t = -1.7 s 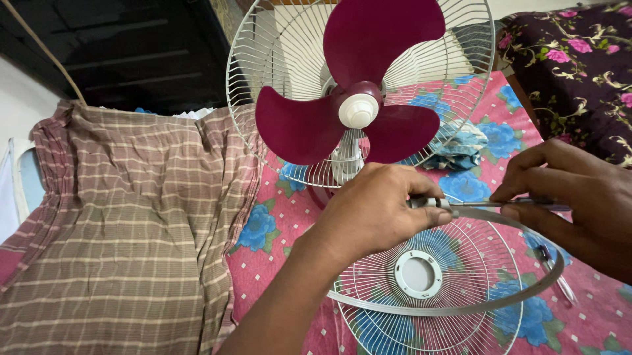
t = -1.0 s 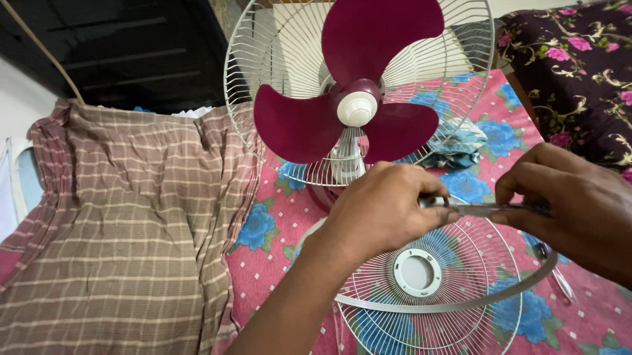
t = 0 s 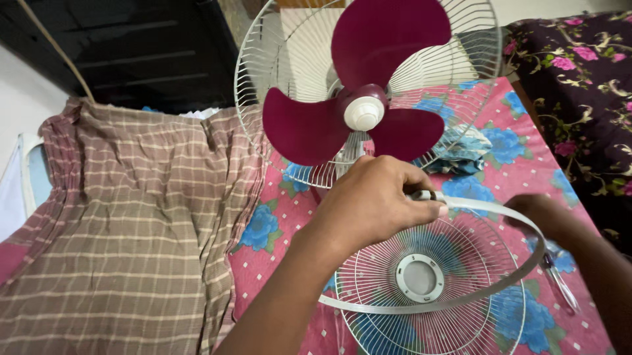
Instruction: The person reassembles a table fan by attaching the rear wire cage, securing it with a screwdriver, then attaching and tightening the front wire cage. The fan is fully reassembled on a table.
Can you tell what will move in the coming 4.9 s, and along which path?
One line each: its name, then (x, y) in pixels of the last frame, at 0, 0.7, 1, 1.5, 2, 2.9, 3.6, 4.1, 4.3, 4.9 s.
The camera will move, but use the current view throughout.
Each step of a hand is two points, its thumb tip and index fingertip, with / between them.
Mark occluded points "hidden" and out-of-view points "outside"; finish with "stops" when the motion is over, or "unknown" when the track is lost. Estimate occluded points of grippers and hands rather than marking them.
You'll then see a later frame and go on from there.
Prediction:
grey plastic fan guard rim ring: (420, 253) (391, 224) (394, 98) (364, 63) (363, 67) (366, 72) stops
clear-handled tester screwdriver: (488, 230) (484, 248) stops
left hand: (442, 213)/(429, 197) (409, 155)/(390, 123) (274, 11)/(261, 26) (257, 10)/(250, 3) (256, 29)/(247, 13) (251, 140)/(251, 139) (306, 180)/(310, 176) (317, 183)/(315, 173) (323, 182)/(319, 175) (324, 182)/(320, 177)
right hand: (504, 218)/(504, 213) (489, 155)/(477, 137) (546, 5)/(533, 16) outside outside (471, 122)/(467, 106) (409, 169)/(408, 161) (398, 171)/(400, 168) (394, 170)/(395, 168) (392, 172)/(402, 161)

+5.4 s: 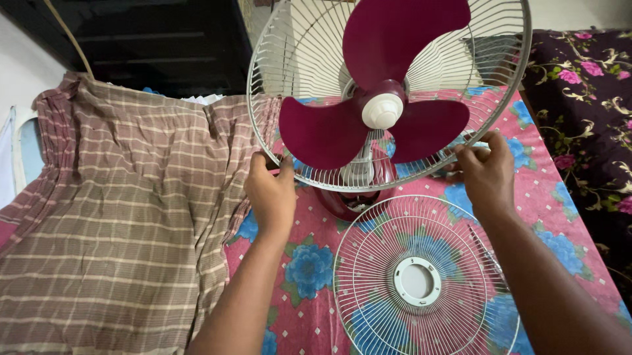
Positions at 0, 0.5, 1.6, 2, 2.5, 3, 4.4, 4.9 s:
grey plastic fan guard rim ring: (388, 69) (389, 69) (387, 67) (391, 71) (373, 71) stops
white front wire cage with round badge: (417, 281) (417, 281) (417, 281) (417, 281) (417, 281) (417, 281) (417, 281) (435, 269)
left hand: (290, 157)/(281, 161) (277, 133)/(265, 125) (273, 42)/(252, 31) (299, 4)/outside outside outside (333, 207)/(322, 178) (353, 243)/(346, 239)
right hand: (458, 147)/(468, 142) (494, 100)/(510, 89) (522, 56)/(537, 39) (521, 44)/(544, 41) (514, 56)/(528, 48) (517, 60)/(540, 58) (517, 271)/(533, 260) (549, 273)/(539, 276)

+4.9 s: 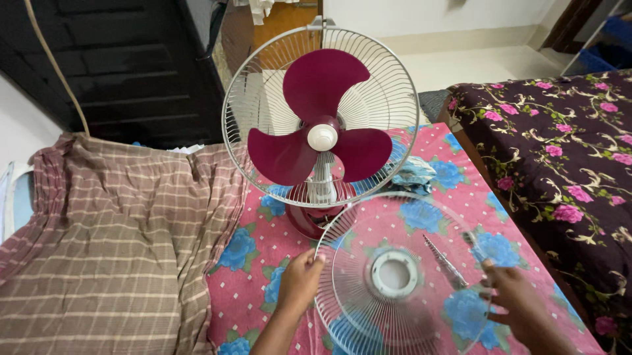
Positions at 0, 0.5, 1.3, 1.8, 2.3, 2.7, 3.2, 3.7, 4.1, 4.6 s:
white front wire cage with round badge: (395, 274) (474, 250) (472, 260) (446, 283) (356, 191) (328, 123) (303, 133) stops
left hand: (321, 257)/(317, 257) (349, 220)/(344, 217) (367, 244)/(360, 237) (425, 252)/(391, 195) (248, 201)/(243, 192) (202, 138)/(207, 117) (212, 140)/(198, 129) (214, 140)/(199, 132) (220, 137)/(201, 131) (226, 139)/(200, 129)
right hand: (493, 269)/(489, 276) (601, 249)/(607, 219) (588, 234)/(590, 209) (471, 236)/(456, 192) (467, 196)/(454, 172) (434, 126)/(444, 104) (397, 133)/(406, 111) (391, 131)/(398, 110) (398, 127)/(405, 118) (395, 123)/(402, 114)

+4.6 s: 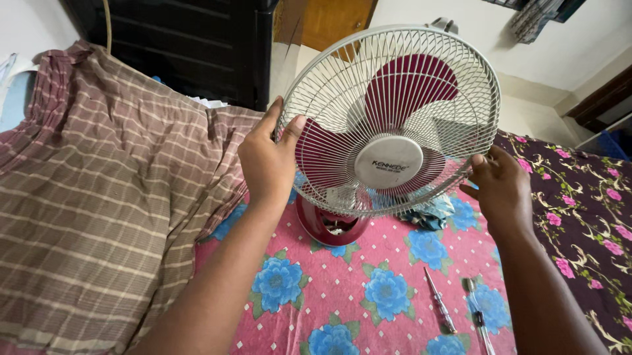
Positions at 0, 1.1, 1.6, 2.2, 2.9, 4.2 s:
white front wire cage with round badge: (389, 141) (392, 140) (394, 146) (401, 148) (399, 152) (392, 152)
left hand: (306, 116)/(279, 96) (325, 160)/(278, 102) (320, 162)/(288, 109) (340, 168)/(279, 106) (330, 149)/(293, 103) (412, 97)/(383, 28)
right hand: (476, 156)/(481, 149) (463, 178)/(497, 138) (467, 186)/(488, 158) (470, 193)/(511, 151) (464, 193)/(492, 156) (466, 187)/(484, 154)

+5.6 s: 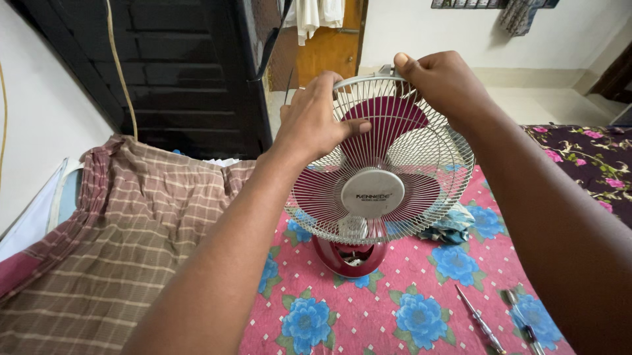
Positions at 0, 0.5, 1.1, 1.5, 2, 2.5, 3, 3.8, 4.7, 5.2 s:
grey plastic fan guard rim ring: (377, 156) (377, 157) (378, 157) (380, 157) (378, 161) (376, 169) (384, 166) (380, 161) (377, 181) (373, 154)
white front wire cage with round badge: (374, 177) (374, 177) (377, 181) (380, 181) (381, 187) (378, 196) (375, 179) stops
left hand: (377, 136)/(336, 80) (374, 129)/(337, 79) (369, 155)/(343, 69) (323, 170)/(290, 121) (320, 191)/(283, 141) (314, 200)/(288, 158) (319, 136)/(293, 103) (397, 83)/(381, 84) (392, 90)/(374, 89) (385, 67)/(373, 70)
right hand: (395, 56)/(404, 85) (396, 57)/(408, 92) (439, 154)/(452, 117) (453, 199)/(455, 156) (450, 215)/(462, 178) (449, 236)/(457, 204) (483, 337)/(491, 335) (535, 187)/(520, 188) (529, 173)/(512, 167) (522, 170)/(508, 163)

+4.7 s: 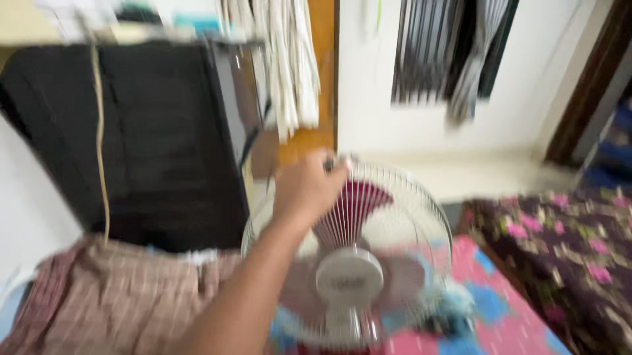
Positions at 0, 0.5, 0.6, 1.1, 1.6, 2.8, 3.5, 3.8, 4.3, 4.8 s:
grey plastic fan guard rim ring: (348, 248) (340, 221) (339, 221) (340, 223) (343, 225) (341, 228) stops
clear-handled tester screwdriver: hidden hidden (510, 207) (387, 158) (390, 146) stops
left hand: (349, 157)/(333, 157) (340, 138)/(331, 140) (338, 140)/(333, 137) (340, 140)/(335, 137) (344, 141)/(337, 139) (342, 145)/(333, 149) (343, 146)/(335, 152) (345, 146)/(335, 148) stops
right hand: (493, 225)/(477, 221) (487, 222)/(473, 216) (480, 216)/(468, 209) (405, 157)/(409, 150) (413, 141)/(413, 132) (413, 143)/(416, 138) (416, 135)/(423, 150) (419, 135)/(428, 149) (413, 140)/(412, 139) (407, 137)/(409, 140)

